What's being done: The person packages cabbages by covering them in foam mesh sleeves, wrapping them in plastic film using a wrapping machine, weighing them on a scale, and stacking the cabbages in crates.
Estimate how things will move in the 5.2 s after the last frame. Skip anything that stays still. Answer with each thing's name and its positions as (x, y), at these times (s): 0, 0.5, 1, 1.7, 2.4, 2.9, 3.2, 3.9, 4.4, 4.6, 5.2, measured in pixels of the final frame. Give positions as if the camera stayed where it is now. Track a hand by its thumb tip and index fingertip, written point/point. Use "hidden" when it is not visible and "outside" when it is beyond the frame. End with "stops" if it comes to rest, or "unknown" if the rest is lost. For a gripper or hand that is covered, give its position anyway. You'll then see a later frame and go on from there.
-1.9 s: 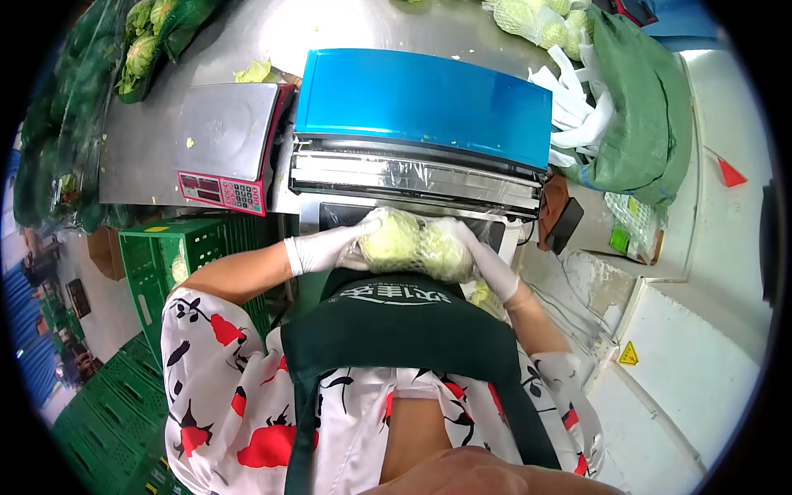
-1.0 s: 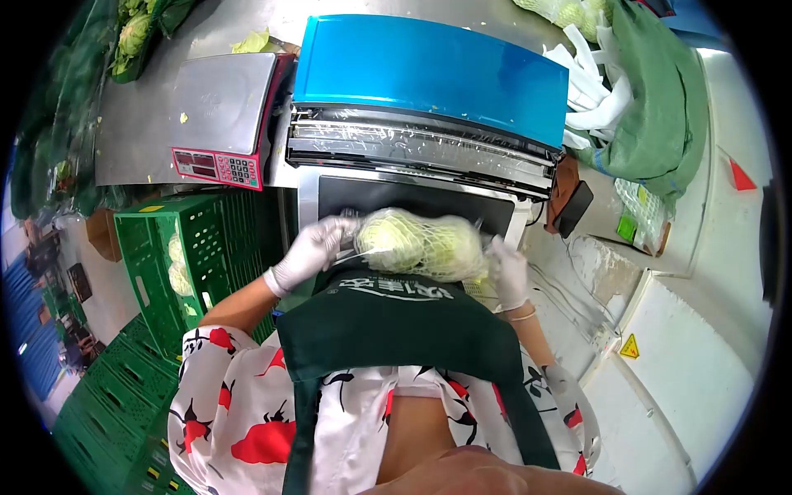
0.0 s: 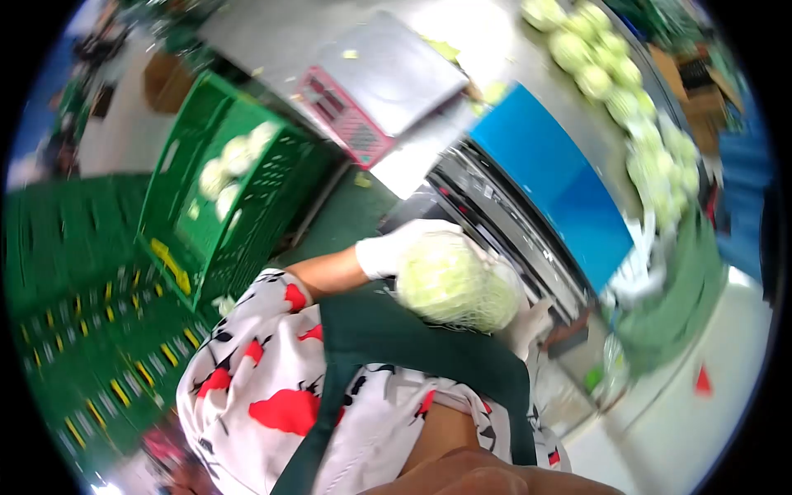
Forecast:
wrapped pair of cabbages: (455, 283) (274, 139) (228, 114) hidden hidden (235, 118) stops
pale green cabbage: (568, 51) (568, 51) (568, 51) (564, 52) (591, 116) (605, 209) (592, 213) (592, 213) (574, 216) (565, 214) (567, 213)
white foam mesh sleeve: hidden hidden hidden hidden (662, 188) (604, 336) (581, 288) (524, 232) (551, 200) (541, 205) (560, 203)
left hand: (454, 223)/(478, 256) (249, 152)/(267, 128) (213, 102)/(209, 104) (579, 66)/(551, 26) (595, 132)/(605, 93) (612, 256)/(642, 212) (583, 229)/(591, 238) (543, 203)/(548, 201) (583, 175)/(596, 193) (578, 178)/(591, 194) (551, 182)/(565, 156)
right hand: (519, 284)/(497, 261) (323, 186)/(332, 138) (440, 193)/(441, 176) (654, 207)/(658, 210) (695, 201)/(706, 196) (623, 240)/(629, 230) (574, 265)/(572, 241) (583, 263)/(579, 271) (618, 212)/(608, 208) (622, 202)/(611, 198) (586, 231)/(616, 228)

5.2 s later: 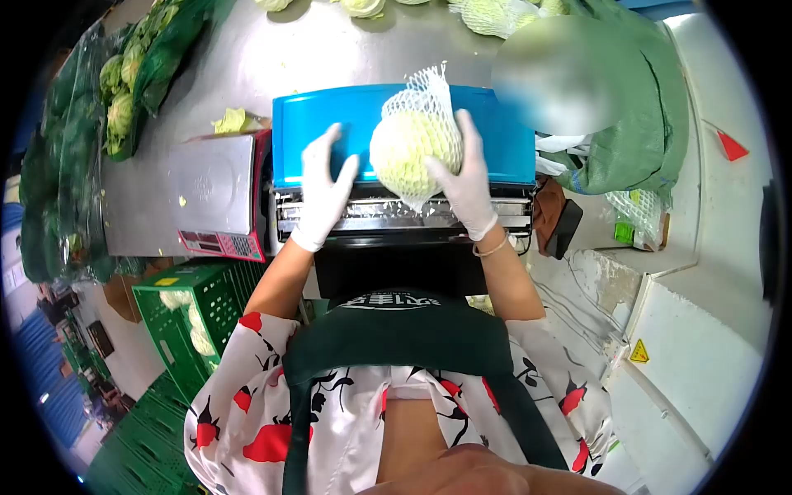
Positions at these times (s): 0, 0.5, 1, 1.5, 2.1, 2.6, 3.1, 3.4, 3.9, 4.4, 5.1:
pale green cabbage: (415, 152) (421, 144) (421, 144) (420, 170) (404, 281) (407, 292) (410, 320) (353, 296) (171, 345) hidden hidden
white foam mesh sleeve: (416, 140) (423, 138) (423, 138) (422, 165) (406, 279) (408, 292) (416, 318) (359, 294) (172, 345) hidden hidden
clear plastic film: (396, 215) (392, 219) (409, 119) (416, 201) (391, 267) (390, 209) stops
left hand: (352, 160)/(338, 126) (333, 216)/(333, 194) (354, 180)/(329, 76) (384, 203)/(388, 156) (360, 304)/(376, 288) (365, 315)/(365, 314) (371, 264)/(371, 230) (296, 282)/(320, 284) (167, 364)/(167, 354) (181, 108)/(178, 103) outside
right hand: (429, 162)/(468, 119) (468, 207)/(472, 199) (486, 194)/(499, 99) (443, 186)/(432, 154) (427, 297)/(415, 293) (440, 300)/(440, 303) (371, 305)/(360, 301) (375, 268)/(368, 244) (460, 159)/(453, 150) (565, 104)/(561, 99) (628, 72)/(640, 74)

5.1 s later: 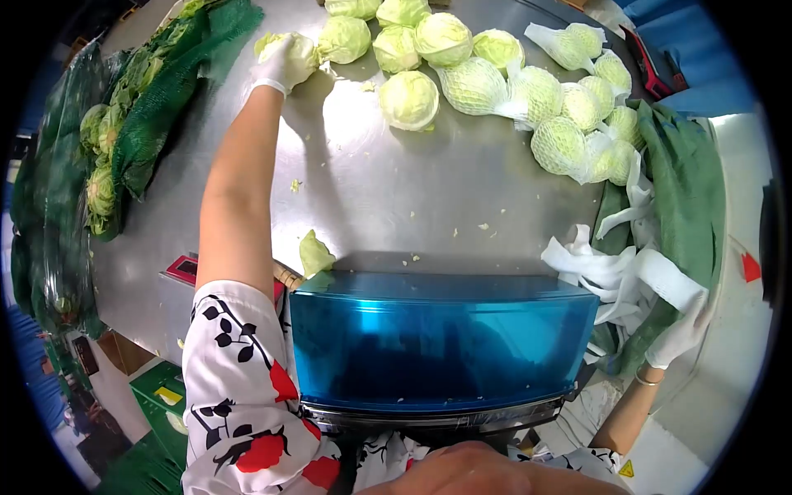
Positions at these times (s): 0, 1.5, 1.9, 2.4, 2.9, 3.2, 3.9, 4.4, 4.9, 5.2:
pale green cabbage: (282, 54) (489, 434) (489, 434) (489, 434) (467, 406) (490, 415) (484, 383) (484, 383) (467, 417) (450, 486)
white foam mesh sleeve: (662, 278) outside (479, 479) (478, 354) (467, 362) (482, 379) (481, 379) (481, 379) (468, 419) (450, 489)
clear plastic film: (425, 404) (425, 404) (425, 404) (425, 404) (425, 404) (425, 404) (440, 406) (508, 443) (463, 430) (430, 460)
left hand: (286, 39)/(283, 49) outside outside (423, 382)/(441, 351) (431, 390)/(468, 369) (471, 406)/(503, 382) (374, 437)/(378, 428) outside/(428, 484) (458, 468)/(458, 405) outside/(442, 471)
right hand: (703, 295)/(711, 286) outside (538, 490)/(523, 485) (570, 377)/(549, 352) (528, 374)/(509, 359) (503, 436)/(540, 383) (512, 419)/(518, 407) (552, 492)/(592, 445) (491, 460)/(496, 405) outside/(464, 472)

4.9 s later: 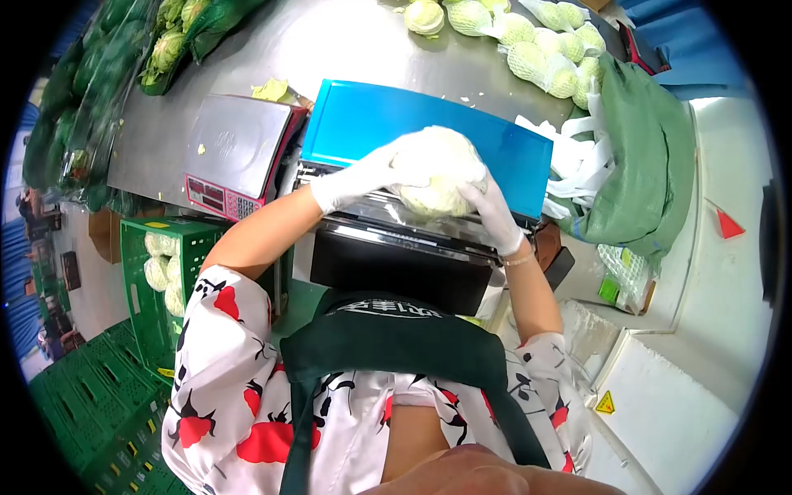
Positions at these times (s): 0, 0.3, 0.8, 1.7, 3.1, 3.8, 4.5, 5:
pale green cabbage: (437, 172) (416, 303) (404, 282) (421, 328) (168, 338) stops
pale green cabbage: (423, 16) (423, 16) (423, 16) (423, 16) (423, 16) (427, 12) (222, 121) (209, 143)
white foam mesh sleeve: (437, 170) (416, 304) (404, 282) (420, 329) (168, 338) stops
clear plastic film: (433, 210) (397, 256) (398, 212) stops
left hand: (426, 181)/(429, 139) (395, 285)/(408, 271) (347, 298)/(358, 278) (415, 248)/(433, 237) (261, 97)/(243, 72) (439, 19)/outside (234, 130)/(209, 105) (233, 150)/(176, 138)
right hand: (457, 183)/(461, 154) (439, 301)/(430, 286) (441, 315)/(444, 305) (394, 312)/(389, 287) (416, 117)/(410, 115) (421, 86)/(423, 85) (465, 79)/(473, 79) (535, 76)/(538, 66)

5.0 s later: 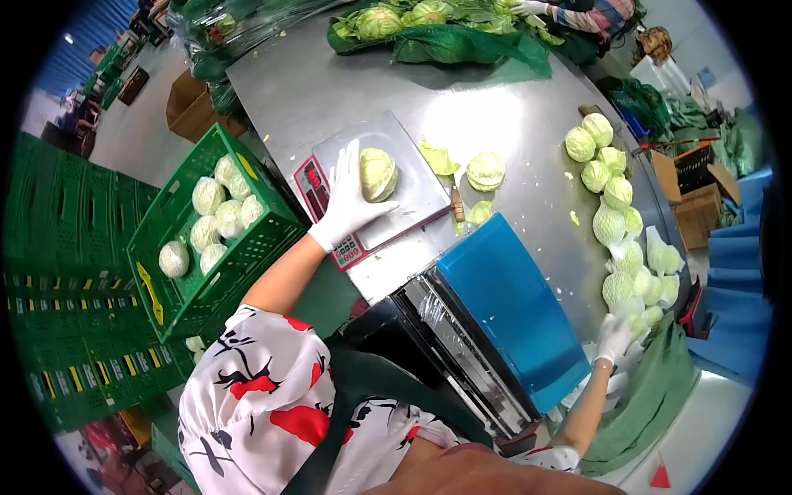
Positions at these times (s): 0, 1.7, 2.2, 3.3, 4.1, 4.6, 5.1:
pale green cabbage: (375, 174) (534, 365) (534, 365) (537, 332) (535, 366) (535, 366) (538, 335)
white foam mesh sleeve: hidden (463, 447) (484, 425) (543, 332) (539, 354) (539, 354) (540, 333)
clear plastic film: (464, 353) (464, 353) (464, 353) (464, 353) (464, 353) (474, 402) (515, 347)
left hand: (393, 205)/(354, 140) (519, 388)/(520, 399) (481, 372)/(500, 375) (552, 303)/(560, 304) (436, 315)/(444, 279) (429, 399)/(437, 405) (506, 353)/(554, 303)
right hand: (618, 321)/(626, 313) (483, 437)/(485, 417) (494, 424)/(489, 405) (576, 349)/(580, 333) (512, 407)/(532, 422) (485, 465)/(484, 461) (520, 362)/(562, 320)

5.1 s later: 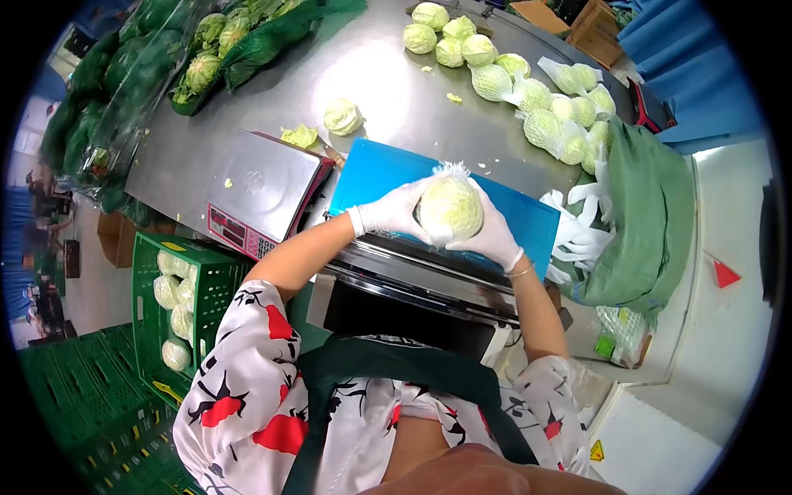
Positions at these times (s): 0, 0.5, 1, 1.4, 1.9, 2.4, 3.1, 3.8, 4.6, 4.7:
pale green cabbage: (449, 209) (419, 346) (410, 331) (407, 349) (423, 360) (323, 349) (225, 485) stops
green plastic crate: (179, 312) (179, 312) (179, 312) (179, 312) (179, 312) (179, 312) (179, 312) (187, 335) (218, 458) (227, 465)
white foam mesh sleeve: (449, 205) (419, 344) (410, 331) (407, 349) (425, 359) (323, 350) (225, 485) stops
clear plastic film: (445, 235) (387, 312) (411, 273) (411, 273) (411, 273) hidden hidden hidden hidden hidden
left hand: (432, 245)/(447, 172) (408, 334)/(414, 339) (364, 340)/(375, 329) (357, 334)/(368, 332) (368, 339)/(381, 337) (273, 337)/(290, 339) (175, 384)/(178, 378) (162, 402)/(168, 405) outside outside
right hand: (449, 245)/(468, 181) (447, 334)/(431, 328) (437, 355)/(431, 347) (447, 369)/(446, 372) (382, 358)/(370, 356) (286, 309)/(278, 290) (188, 341)/(190, 340) (160, 242)/(164, 242) (163, 425)/(164, 422) (173, 434)/(174, 432)

